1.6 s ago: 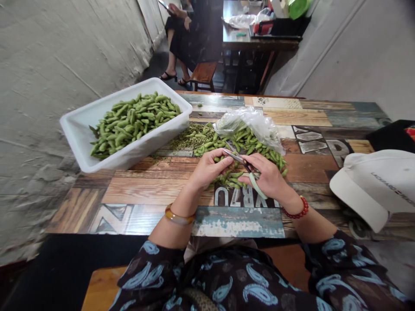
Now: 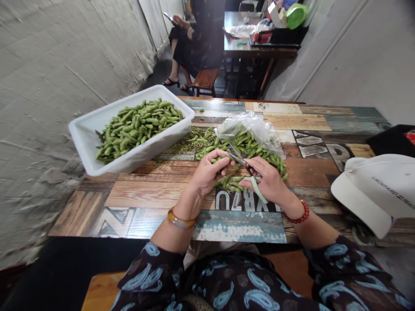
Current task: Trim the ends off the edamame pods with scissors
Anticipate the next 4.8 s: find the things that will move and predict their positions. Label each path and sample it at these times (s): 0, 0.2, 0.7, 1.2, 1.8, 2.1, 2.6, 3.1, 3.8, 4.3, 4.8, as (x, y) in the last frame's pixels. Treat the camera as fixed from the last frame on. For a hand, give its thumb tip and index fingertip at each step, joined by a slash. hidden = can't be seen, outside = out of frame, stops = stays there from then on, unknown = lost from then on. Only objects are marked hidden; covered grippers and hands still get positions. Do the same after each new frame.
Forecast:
scissors with mint-green handles: (248, 168) (248, 168) (254, 170) (253, 169) (257, 166) (254, 168) (256, 167) (255, 167) stops
small handful of edamame pods: (219, 160) (218, 160) (214, 165) (136, 118) hidden hidden hidden hidden hidden hidden hidden
loose heap of edamame pods: (246, 151) (246, 151) (246, 151) (246, 151) (246, 151) (246, 151) (239, 159) stops
left hand: (233, 159)/(227, 159) (232, 160)/(228, 159) (222, 151)/(221, 160) (154, 112)/(147, 119) (200, 185)/(201, 182) (214, 190)/(222, 184) (225, 177)/(230, 166) (199, 145)/(205, 142) (209, 150)/(207, 148) (201, 148)/(199, 145) (207, 163)/(206, 164)
right hand: (239, 182)/(240, 162) (239, 182)/(240, 165) (243, 176)/(243, 161) (243, 178)/(243, 162) (247, 174)/(248, 159) (245, 176)/(246, 161) stops

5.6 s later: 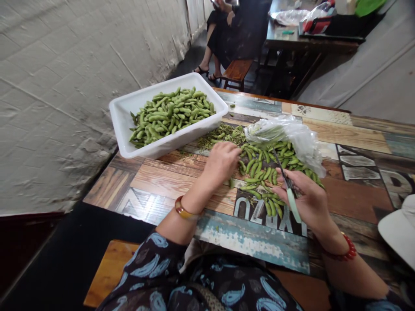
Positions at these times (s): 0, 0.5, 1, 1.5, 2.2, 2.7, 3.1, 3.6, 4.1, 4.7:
scissors with mint-green handles: (285, 181) (284, 183) (286, 181) (287, 180) (293, 182) (325, 169) (345, 167) (362, 161) (339, 160) (316, 163)
clear plastic bag: (287, 136) (287, 136) (287, 136) (287, 136) (287, 136) (287, 136) (287, 136) (296, 135) (268, 151) (279, 137)
loose heap of edamame pods: (268, 168) (268, 168) (268, 168) (271, 166) (270, 172) (295, 181) (339, 201) stops
left hand: (237, 158)/(241, 153) (214, 145)/(216, 145) (220, 143)/(223, 142) (255, 166)/(255, 152) (237, 151)/(243, 147) (257, 187)/(261, 178) (273, 144)/(281, 117) (292, 129)/(290, 138) (265, 168)/(272, 153) (288, 140)/(282, 137)
right hand: (273, 187)/(276, 171) (273, 187)/(276, 172) (273, 188)/(277, 171) (274, 186)/(277, 170) (279, 182)/(283, 165) (308, 173)/(306, 157) (335, 170)/(323, 152) (360, 157)/(341, 147) (326, 161)/(325, 146) (306, 164)/(317, 151)

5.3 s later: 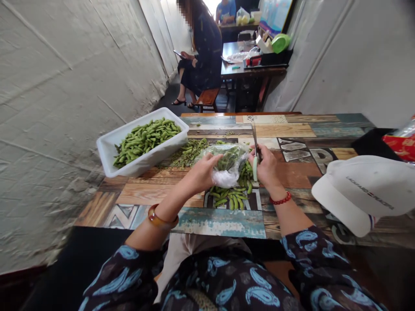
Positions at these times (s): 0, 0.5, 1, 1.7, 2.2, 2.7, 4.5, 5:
scissors with mint-green handles: (256, 151) (250, 156) (280, 146) (282, 144) (266, 164) (274, 156) (247, 149) (293, 150)
clear plastic bag: (227, 164) (218, 160) (225, 125) (255, 99) (266, 144) (250, 136) (232, 135) (224, 131)
left hand: (217, 177)/(224, 157) (202, 161)/(207, 157) (216, 125)/(218, 123) (239, 114)/(240, 116) (242, 168)/(242, 162) (217, 151)/(216, 151) (224, 151)/(224, 156) (202, 141)/(207, 141)
right hand: (251, 156)/(250, 149) (248, 160)/(247, 150) (270, 147)/(274, 139) (267, 145)/(272, 136) (257, 153)/(262, 147) (264, 149)/(269, 144) (242, 154)/(243, 144) (278, 152)/(282, 140)

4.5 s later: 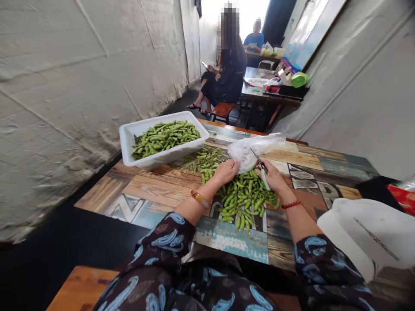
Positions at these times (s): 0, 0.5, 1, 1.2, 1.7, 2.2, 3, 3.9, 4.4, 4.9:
scissors with mint-green handles: (261, 167) (309, 179) (279, 162) (275, 162) (274, 154) (248, 177) (259, 155) (244, 149) (244, 144) (263, 139)
clear plastic bag: (252, 150) (251, 147) (266, 161) (280, 166) (264, 154) (292, 173) (280, 153) (260, 142) (249, 150) (251, 145)
pile of snipped pod tips: (204, 159) (204, 159) (204, 159) (204, 159) (204, 159) (204, 159) (221, 156) (223, 154) (212, 153) (241, 152)
left hand: (240, 164)/(239, 168) (225, 150)/(228, 151) unknown
right hand: (256, 170)/(257, 161) (294, 177)/(299, 167) (272, 166)/(273, 156) (270, 165)/(271, 158) (266, 158)/(269, 149) (246, 188)/(243, 174) (254, 158)/(254, 153) (242, 153)/(239, 146) (237, 148)/(237, 144) (253, 139)/(256, 140)

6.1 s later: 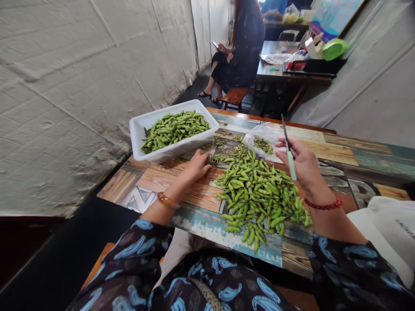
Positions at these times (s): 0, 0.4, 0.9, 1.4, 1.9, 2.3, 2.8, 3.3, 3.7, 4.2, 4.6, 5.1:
scissors with mint-green handles: (288, 148) (301, 166) (292, 169) (296, 153) (302, 149) (299, 148) (297, 149) (291, 151) (287, 152) (282, 154) (281, 153) (279, 155)
left hand: (210, 166)/(212, 158) (243, 148)/(242, 147) (239, 150)/(238, 148) (238, 140)/(233, 138) (241, 143)/(233, 145) (261, 133)/(255, 135) (232, 139)/(234, 139) (236, 158)/(236, 157) (216, 161)/(219, 154) (240, 155)/(243, 150) (244, 140)/(247, 139) (221, 150)/(219, 141)
right hand: (275, 153)/(277, 141) (287, 167)/(290, 157) (279, 170)/(282, 158) (281, 158)/(282, 144) (286, 153)/(287, 141) (285, 151)/(285, 140) (285, 150)/(283, 141) (279, 155)/(278, 144) (274, 157)/(274, 146) (271, 157)/(270, 147) (270, 157)/(271, 147) (268, 160)/(267, 150)

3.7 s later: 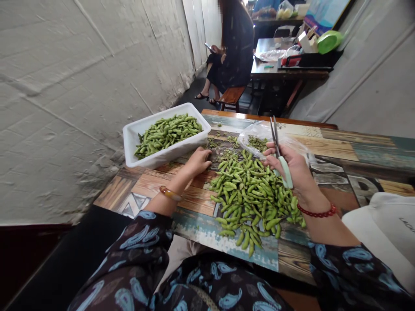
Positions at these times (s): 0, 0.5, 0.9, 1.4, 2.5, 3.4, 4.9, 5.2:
scissors with mint-green handles: (278, 152) (274, 154) (274, 153) (271, 155) (274, 153) (293, 144) (287, 234) (259, 218)
loose heap of edamame pods: (253, 197) (253, 197) (253, 197) (253, 197) (253, 197) (253, 197) (254, 193) (255, 188)
left hand: (211, 163)/(214, 156) (235, 156)/(238, 151) (239, 141)/(242, 139) (216, 151)/(214, 143) (235, 158)/(241, 156) (249, 131)/(251, 135) (231, 236)/(237, 195) (240, 219)/(242, 184)
right hand: (265, 157)/(266, 146) (262, 158)/(263, 147) (262, 157)/(263, 147) (259, 161)/(260, 150) (262, 158)/(262, 148) (278, 148)/(279, 138) (272, 241)/(278, 214) (252, 231)/(254, 209)

